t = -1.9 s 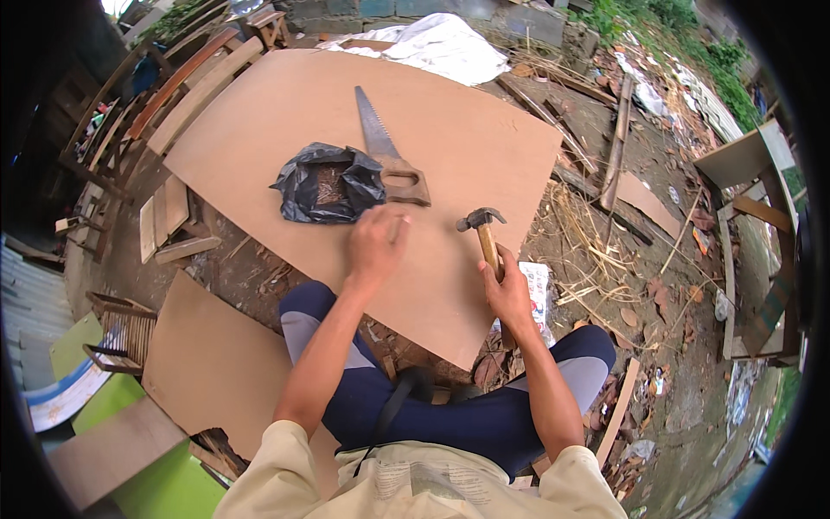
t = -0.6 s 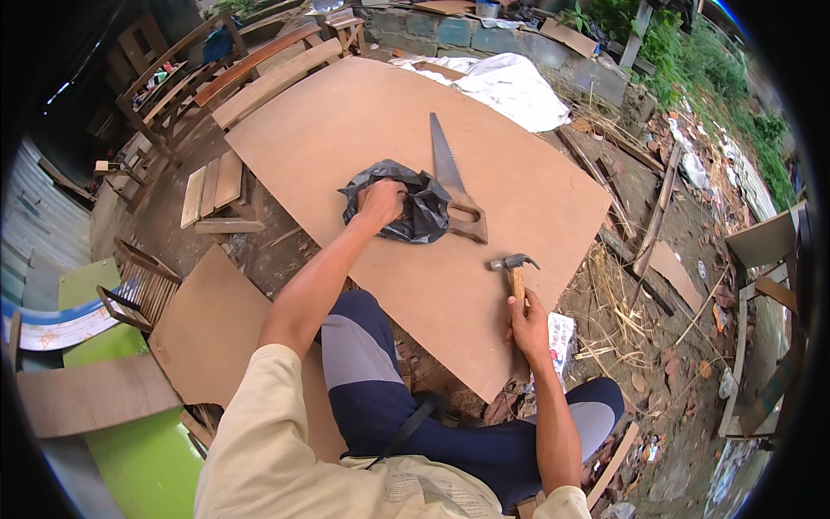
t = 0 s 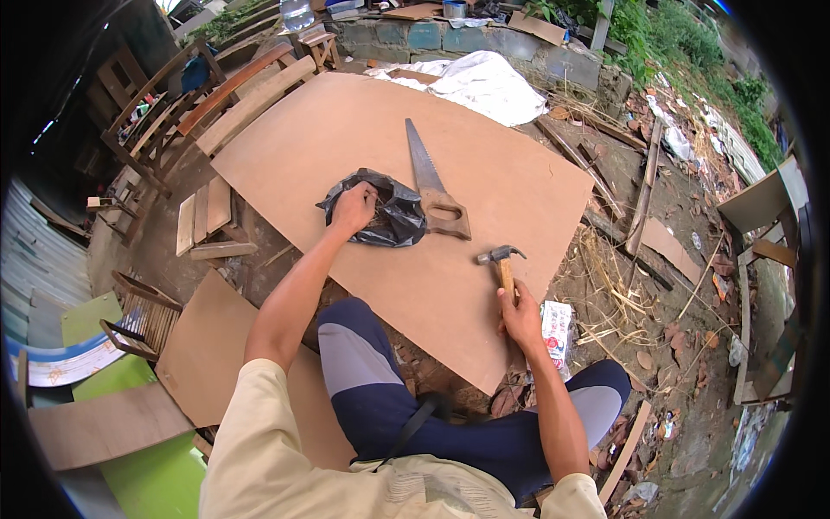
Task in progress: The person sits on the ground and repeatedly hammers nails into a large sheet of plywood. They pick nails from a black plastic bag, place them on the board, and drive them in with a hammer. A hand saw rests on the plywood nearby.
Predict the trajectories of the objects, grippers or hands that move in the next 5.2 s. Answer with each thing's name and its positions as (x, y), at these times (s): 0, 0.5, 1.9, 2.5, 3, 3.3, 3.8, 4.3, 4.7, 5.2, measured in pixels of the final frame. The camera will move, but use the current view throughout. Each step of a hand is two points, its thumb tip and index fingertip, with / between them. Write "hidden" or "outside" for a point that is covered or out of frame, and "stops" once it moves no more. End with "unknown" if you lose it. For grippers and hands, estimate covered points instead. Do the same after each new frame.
claw hammer with wooden handle: (506, 278) (508, 278) (509, 280) (506, 276) (504, 276) (511, 286) (521, 299) (514, 295) (528, 290) (557, 260)
small metal nail: hidden hidden hidden hidden (369, 210) (435, 258) (489, 310) (490, 308) (505, 302) (517, 251)
left hand: (373, 195)/(374, 194) (373, 207)/(376, 203) (367, 200)/(368, 195) (374, 197)/(372, 199) (373, 195)/(371, 198) (433, 253)/(431, 248) (482, 303)/(483, 301) (483, 308)/(482, 303) (501, 305)/(500, 300) (516, 251)/(513, 248)
right hand: (501, 290)/(506, 281) (501, 290)/(507, 281) (503, 291)/(508, 282) (500, 287)/(505, 279) (498, 288)/(503, 280) (491, 293)/(501, 302) (499, 306)/(508, 308) (503, 312)/(514, 306) (519, 300)/(529, 300) (545, 249)/(548, 248)

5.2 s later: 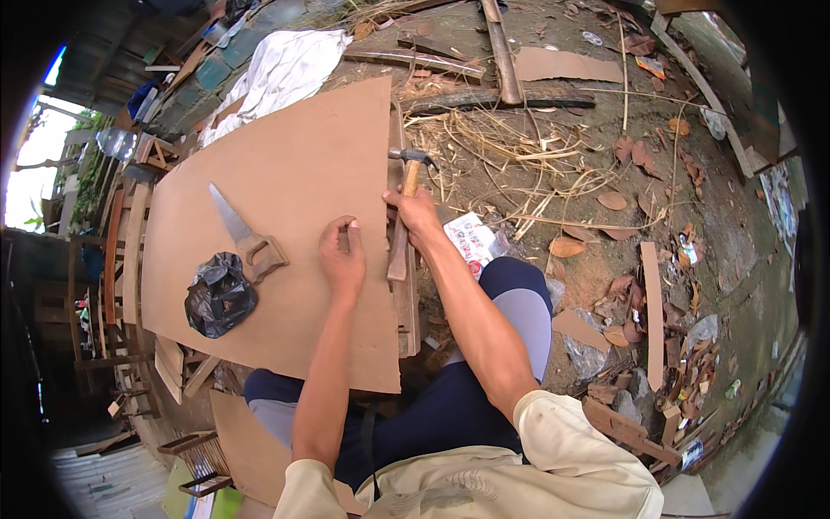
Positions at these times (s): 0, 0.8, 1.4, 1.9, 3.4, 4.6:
claw hammer with wooden handle: (409, 189) (417, 189) (424, 187) (454, 188) (389, 189) (392, 182)
small metal nail: (354, 221) (355, 194) (358, 193) (363, 191) (369, 184) (370, 189)
left hand: (352, 223)/(350, 221) (353, 196)/(353, 191) (357, 195)/(359, 190) (359, 193)/(361, 188) (363, 190)/(366, 183) (355, 194)/(356, 188)
right hand: (384, 192)/(392, 186) (393, 189)/(392, 190) (400, 187)/(403, 187) (428, 196)/(442, 193) (383, 201)/(400, 191) (384, 202)/(398, 190)

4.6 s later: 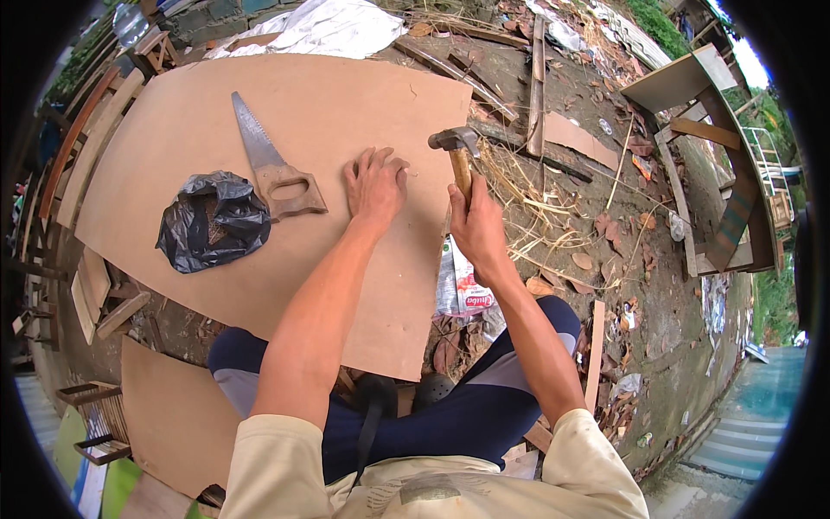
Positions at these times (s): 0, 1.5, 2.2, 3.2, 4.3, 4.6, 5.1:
claw hammer with wooden handle: (463, 178) (461, 181) (484, 216) (416, 239) (438, 227) (455, 228) (411, 242)
small metal nail: hidden hidden hidden hidden (370, 242) (411, 252) hidden
left hand: (401, 173)/(401, 168) (396, 170)/(399, 163) (416, 213)/(409, 182) (220, 221)/(219, 213) (359, 233)/(365, 233) (393, 242)/(398, 241) (213, 210)/(213, 207)
right hand: (451, 192)/(462, 187) (453, 190)/(466, 188) (470, 212)/(471, 228) (402, 253)/(413, 253) (409, 239)/(421, 234) (425, 241)/(438, 235) (397, 261)/(406, 258)

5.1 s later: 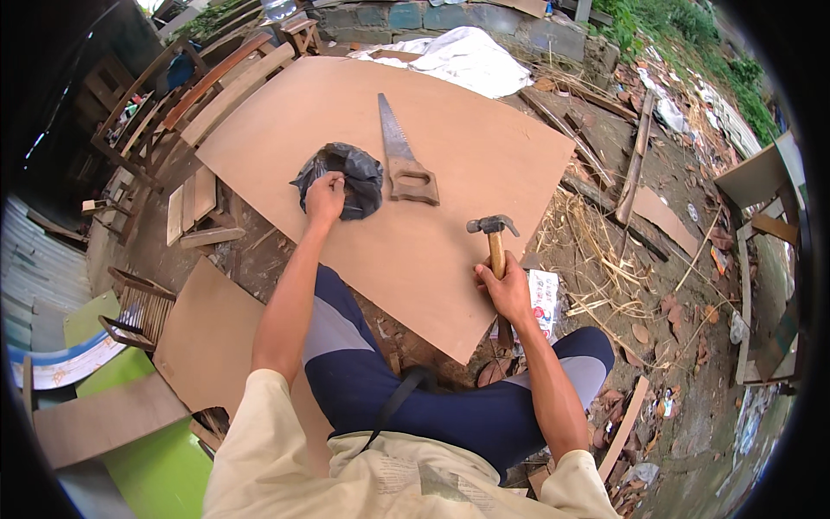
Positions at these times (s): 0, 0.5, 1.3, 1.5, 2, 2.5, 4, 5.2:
claw hammer with wooden handle: (497, 254) (501, 255) (498, 253) (498, 254) (496, 251) (497, 250) (530, 257) (550, 204)
small metal nail: hidden hidden (418, 238) (418, 238) (418, 238) (428, 236) (494, 268) (500, 211)
left hand: (341, 178)/(341, 176) (341, 190)/(342, 184) (338, 185)/(338, 184) (332, 185)/(331, 187) (411, 242)/(413, 239) (416, 239)/(420, 234) (493, 271)/(491, 267) (498, 214)/(495, 212)
right hand: (480, 265)/(488, 267) (484, 265)/(490, 267) (482, 264)/(489, 266) (480, 264)/(487, 265) (480, 262)/(486, 264) (481, 262)/(488, 265) (503, 261)/(516, 260) (534, 191)/(543, 194)

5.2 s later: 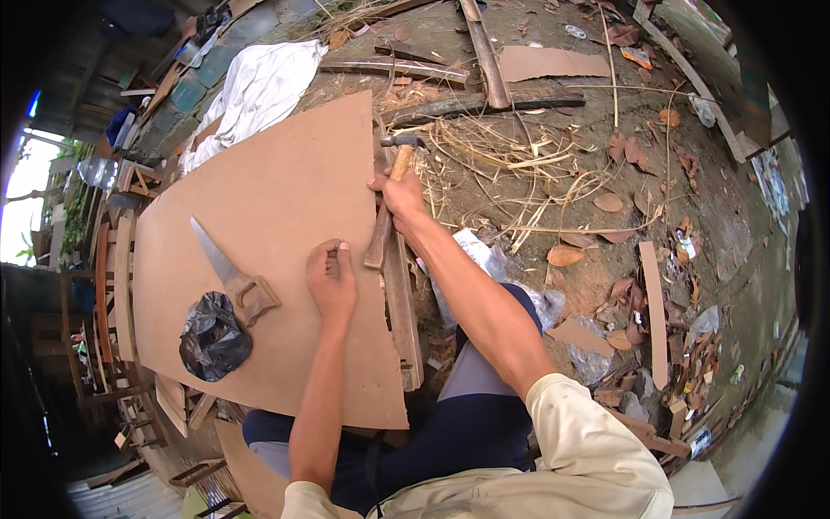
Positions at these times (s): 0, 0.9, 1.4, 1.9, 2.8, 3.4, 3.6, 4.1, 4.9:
claw hammer with wooden handle: (397, 175) (405, 169) (405, 167) (403, 168) (408, 165) (369, 169) (365, 171) (369, 160) (372, 168)
small metal nail: (344, 243) (336, 174) stops
left hand: (344, 248)/(341, 248) (340, 176)/(338, 173) (341, 179)/(339, 175) (339, 179)/(338, 176) (344, 178)/(344, 174) (352, 176)/(350, 174) stops
right hand: (368, 181)/(384, 170) (381, 184)/(391, 164) (380, 183)/(390, 164) (377, 178)/(387, 167) (383, 176)/(394, 162) (361, 181)/(383, 179) (359, 181)/(379, 175) (362, 177)/(384, 171) (370, 185)/(389, 177)

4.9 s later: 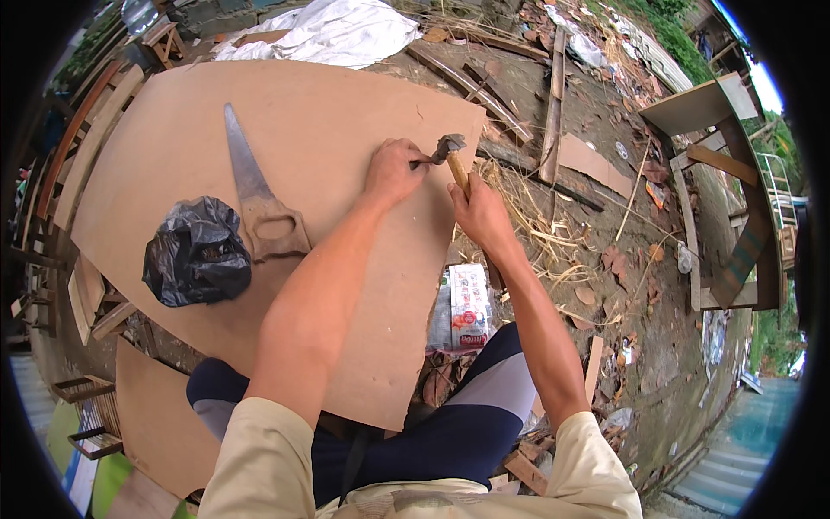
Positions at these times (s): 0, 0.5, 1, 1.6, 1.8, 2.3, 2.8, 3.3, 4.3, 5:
claw hammer with wooden handle: (460, 176) (462, 172) (458, 168) (462, 174) (469, 160) (458, 178) (460, 166) (453, 181) (447, 274) (457, 273)
left hand: (425, 166)/(425, 162) (415, 166)/(413, 159) (409, 166)/(409, 160) stops
right hand: (452, 190)/(467, 192) (457, 177)/(470, 185) (451, 176)/(468, 181) (448, 185)/(466, 192) (458, 169)/(470, 182) (449, 185)/(467, 190) (451, 172)/(461, 180) (446, 190)/(458, 200) (424, 289)/(439, 292) (432, 280)/(441, 289)

